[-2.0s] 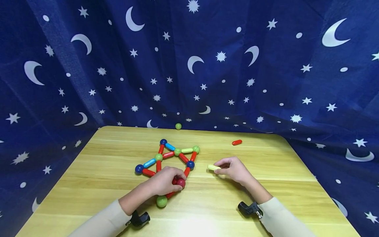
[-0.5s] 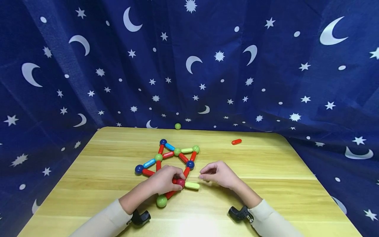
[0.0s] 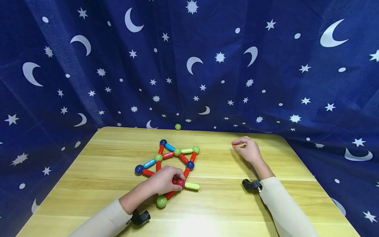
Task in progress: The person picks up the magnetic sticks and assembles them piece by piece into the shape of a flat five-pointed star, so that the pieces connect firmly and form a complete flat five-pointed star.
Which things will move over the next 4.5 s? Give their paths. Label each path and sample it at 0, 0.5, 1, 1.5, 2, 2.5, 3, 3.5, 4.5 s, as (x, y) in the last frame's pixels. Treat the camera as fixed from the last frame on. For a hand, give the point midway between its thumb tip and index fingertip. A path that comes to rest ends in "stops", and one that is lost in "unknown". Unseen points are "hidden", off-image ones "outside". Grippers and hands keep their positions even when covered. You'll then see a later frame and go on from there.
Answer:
red magnetic stick: (236, 143) (237, 143) (237, 143) (235, 146) (221, 152) (212, 162) (202, 172) (197, 172) (189, 170)
right hand: (238, 146) (241, 144) (242, 144) (238, 148) (224, 156) (214, 163) (205, 172) (200, 172) (191, 147)

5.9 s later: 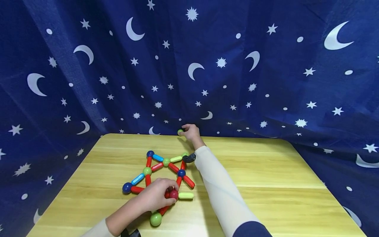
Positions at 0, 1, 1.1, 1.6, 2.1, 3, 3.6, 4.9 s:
green magnetic ball: (181, 132) (181, 132) (181, 132) (181, 132) (179, 132) (178, 132) (191, 132) (205, 177)
right hand: (184, 131) (184, 133) (183, 132) (182, 132) (182, 133) (183, 133) (195, 134) (209, 180)

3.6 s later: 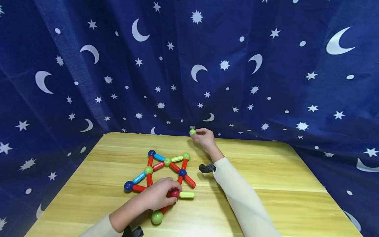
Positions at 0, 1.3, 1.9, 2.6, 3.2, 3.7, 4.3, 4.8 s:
pale yellow magnetic stick: (187, 195) (187, 194) (188, 194) (188, 194) (187, 197) (188, 196) (188, 197) (199, 201)
red magnetic stick: (189, 181) (189, 181) (189, 181) (194, 183) (194, 186) (194, 186) (194, 186) (208, 193)
green magnetic ball: (193, 132) (206, 177) (200, 194) (200, 196) (199, 201) (200, 199) (199, 198) (211, 206)
magnetic stick-and-ball star assembly: (165, 178) (169, 174) (169, 174) (170, 174) (172, 175) (172, 176) (172, 175) (187, 177)
left hand: (183, 199) (186, 199) (187, 198) (187, 198) (193, 201) (194, 200) (191, 194) (195, 190)
right hand: (197, 134) (210, 180) (206, 197) (200, 185) (197, 188) (198, 188) (199, 187) (205, 183)

